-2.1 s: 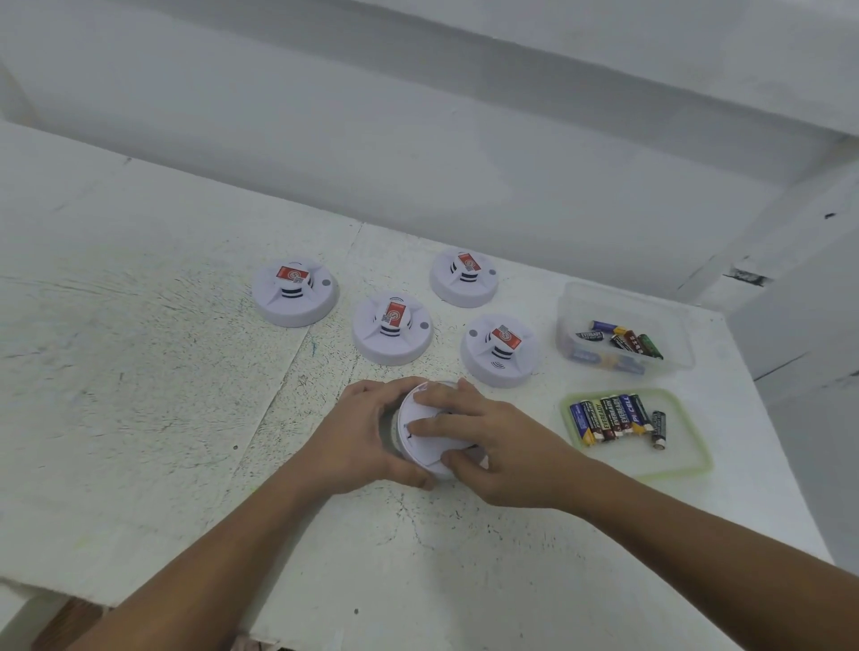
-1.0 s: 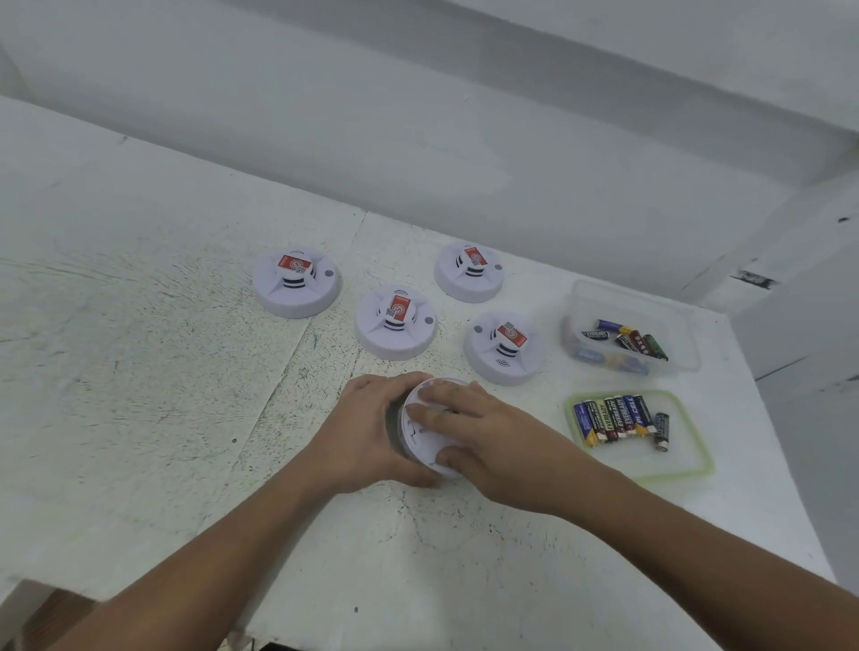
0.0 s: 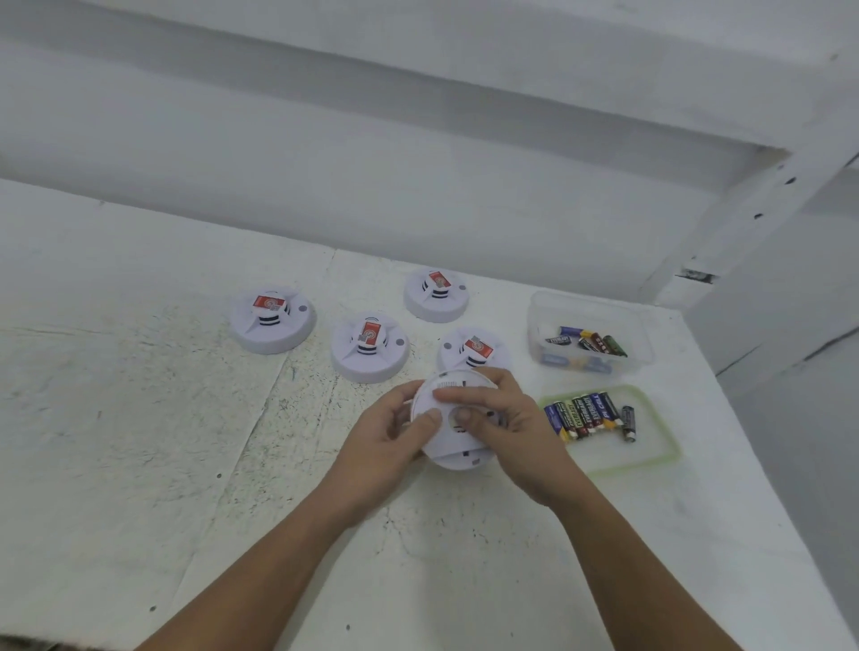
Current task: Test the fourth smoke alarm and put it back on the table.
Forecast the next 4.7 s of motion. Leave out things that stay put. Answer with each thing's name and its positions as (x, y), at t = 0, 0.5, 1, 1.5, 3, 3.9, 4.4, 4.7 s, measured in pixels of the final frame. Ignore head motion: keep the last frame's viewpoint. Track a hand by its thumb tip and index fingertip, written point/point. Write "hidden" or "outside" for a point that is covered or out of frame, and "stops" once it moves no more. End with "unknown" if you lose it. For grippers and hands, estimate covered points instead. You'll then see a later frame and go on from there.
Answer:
white smoke alarm: (456, 420) (463, 413) (466, 414) (464, 418) (459, 383) (480, 386) stops
white battery cover plate: (456, 416) (463, 408) (467, 409) (465, 413) (458, 398) hidden hidden hidden
left hand: (435, 410)/(445, 386) (435, 399)/(442, 379) (441, 398)/(445, 381) (439, 402)/(442, 395) (408, 354)/(439, 364) (453, 385)/(452, 342) (460, 398)/(464, 339) (460, 394)/(464, 336)
right hand: (454, 411)/(435, 392) (485, 387)/(464, 375) (492, 392)/(471, 380) (486, 392)/(468, 384) (483, 399)/(486, 373) (514, 354)/(501, 356) stops

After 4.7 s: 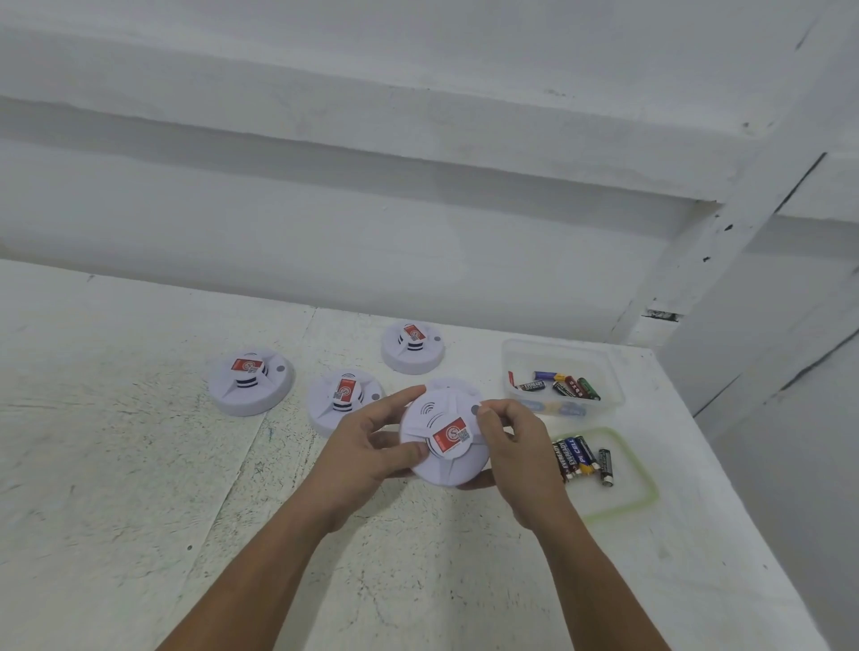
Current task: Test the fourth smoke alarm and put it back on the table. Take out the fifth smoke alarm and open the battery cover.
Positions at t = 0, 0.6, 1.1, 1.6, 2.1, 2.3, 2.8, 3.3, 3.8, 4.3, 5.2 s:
white smoke alarm: (446, 436) (444, 426) (443, 416) (442, 413) (444, 410) (443, 410) (440, 409) (437, 410) (422, 406) (343, 327) (316, 325)
left hand: (427, 449)/(429, 391) (424, 432)/(420, 386) (422, 421)/(417, 379) (421, 417)/(416, 375) (422, 414)/(419, 372) (422, 415)/(419, 372) (419, 412)/(416, 371) (415, 414)/(412, 374) (402, 411)/(398, 371) (330, 333)/(328, 310) (303, 327)/(298, 320)
right hand: (480, 407)/(469, 410) (481, 415)/(469, 392) (480, 416)/(474, 382) (478, 417)/(471, 382) (478, 416)/(472, 379) (477, 415)/(471, 380) (473, 413)/(469, 378) (470, 415)/(466, 381) (451, 417)/(452, 379) (365, 338)/(376, 315) (352, 327)/(353, 316)

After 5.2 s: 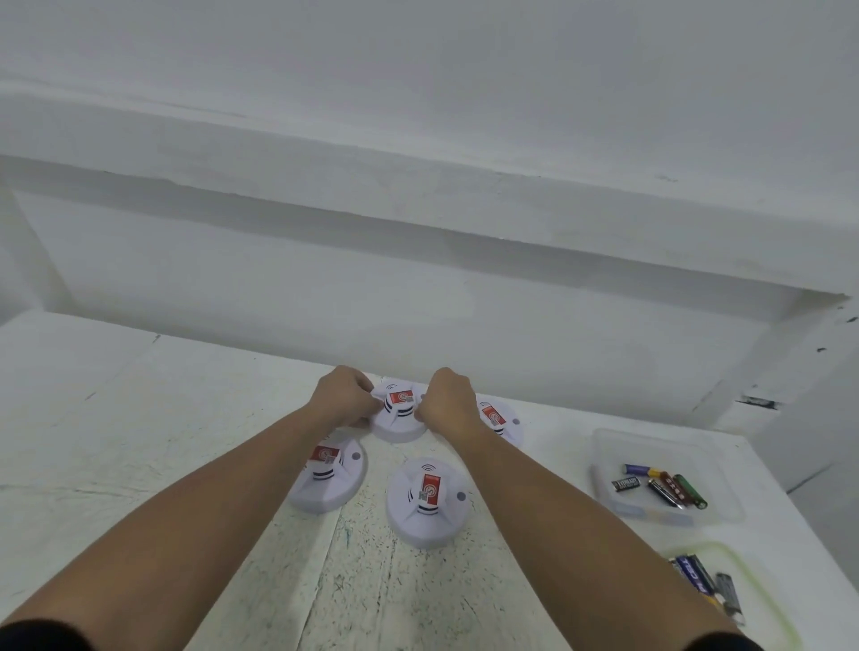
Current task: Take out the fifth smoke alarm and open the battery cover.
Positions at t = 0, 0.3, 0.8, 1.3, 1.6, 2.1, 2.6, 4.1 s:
white smoke alarm: (497, 424) (497, 424) (501, 429) (534, 443) (521, 575) outside outside outside
left hand: (379, 406)/(373, 398) (409, 384)/(406, 377) (484, 420)/(477, 426) (523, 429)/(513, 419) (493, 599)/(492, 556) outside/(474, 627) outside/(497, 594) outside/(490, 608)
right hand: (429, 408)/(436, 400) (495, 393)/(505, 390) (534, 433)/(535, 432) (576, 422)/(587, 445) (559, 568)/(564, 578) outside outside/(495, 639) outside/(468, 620)

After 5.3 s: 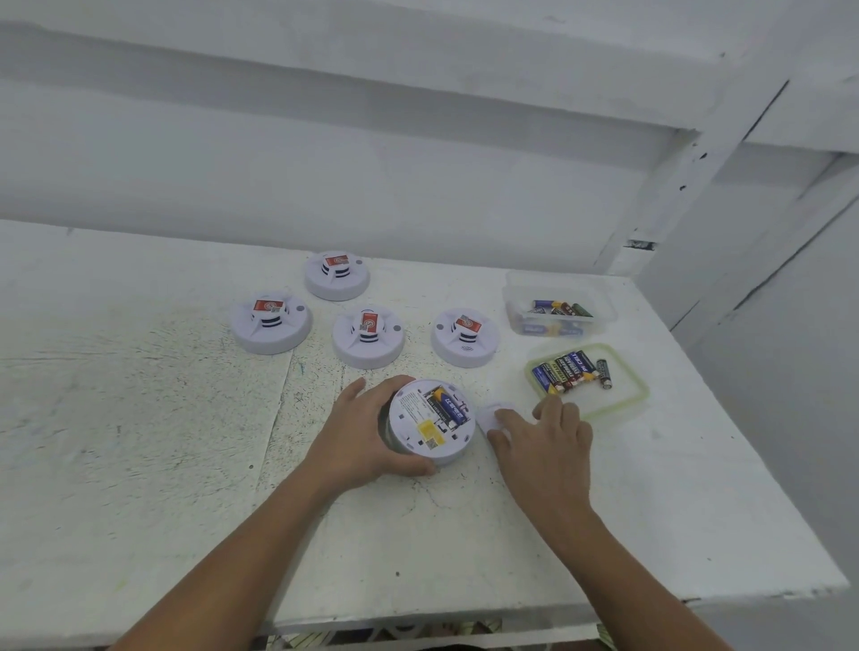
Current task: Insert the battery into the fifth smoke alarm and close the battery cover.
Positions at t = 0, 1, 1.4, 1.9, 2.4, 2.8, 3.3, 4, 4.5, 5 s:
white battery cover plate: (497, 420) (512, 439) stops
blue battery: (451, 407) (450, 408) (445, 401) (479, 379) (595, 338) (595, 347) (592, 360) stops
left hand: (442, 468)/(425, 382) (452, 453)/(428, 377) (449, 452)/(421, 379) (447, 456)/(421, 374) (450, 452)/(419, 370) (455, 449)/(423, 375) stops
right hand: (498, 450)/(510, 437) (446, 387)/(438, 387) (441, 390)/(443, 389) (475, 360)/(484, 357) (601, 347)/(588, 333) (605, 347)/(616, 346) (605, 358)/(595, 357) (613, 360)/(600, 353) (605, 329)/(590, 324) (446, 404)/(441, 408)

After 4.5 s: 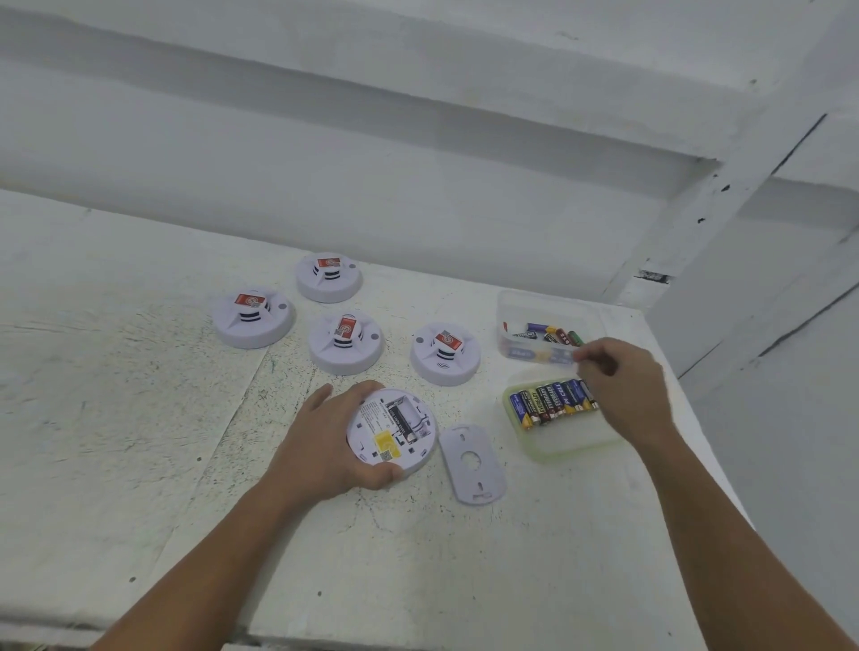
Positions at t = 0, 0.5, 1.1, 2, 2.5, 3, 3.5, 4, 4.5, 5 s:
white smoke alarm: (392, 432) (388, 433) (384, 431) (392, 432) (393, 428) (395, 429) (402, 420) stops
black battery: (401, 421) (397, 421) (394, 419) (460, 392) (597, 388) stops
black and silver battery: (525, 336) (525, 336) (525, 336) (525, 336) (525, 336) (525, 336) (525, 336) (529, 326) (533, 316) (429, 391)
left hand: (405, 470)/(389, 387) (403, 473)/(391, 394) (399, 469)/(389, 394) (406, 469)/(391, 396) (407, 469)/(390, 387) (411, 468)/(393, 390) (418, 457)/(400, 383) stops
right hand: (588, 363)/(571, 356) (403, 421)/(400, 425) (434, 441)/(417, 429) (467, 398)/(465, 385) (612, 391)/(603, 383) (618, 387)/(599, 379) (573, 307)/(551, 306) (521, 334)/(523, 333) (524, 310)/(526, 311) (438, 406)/(430, 391)

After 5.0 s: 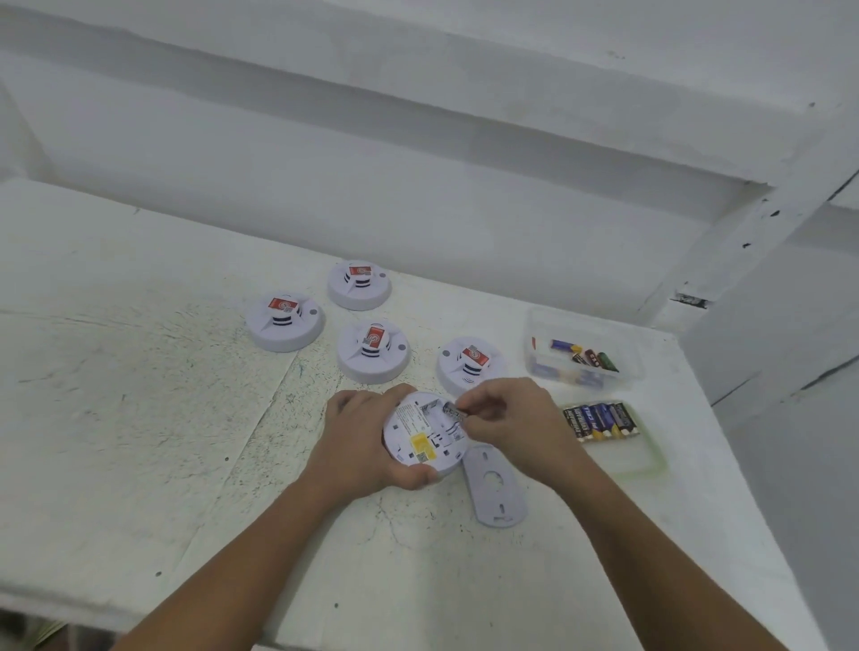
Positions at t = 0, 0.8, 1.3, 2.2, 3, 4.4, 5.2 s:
black and silver battery: (455, 409) (437, 434) (434, 427) stops
red battery: (534, 342) (534, 342) (534, 342) (534, 342) hidden (446, 410) (445, 424)
right hand: (463, 425)/(456, 409) (453, 441)/(440, 428) (445, 435)/(434, 425) (432, 437)/(460, 422) (545, 349)/(537, 351) (442, 402)/(441, 394) (431, 399)/(440, 407)

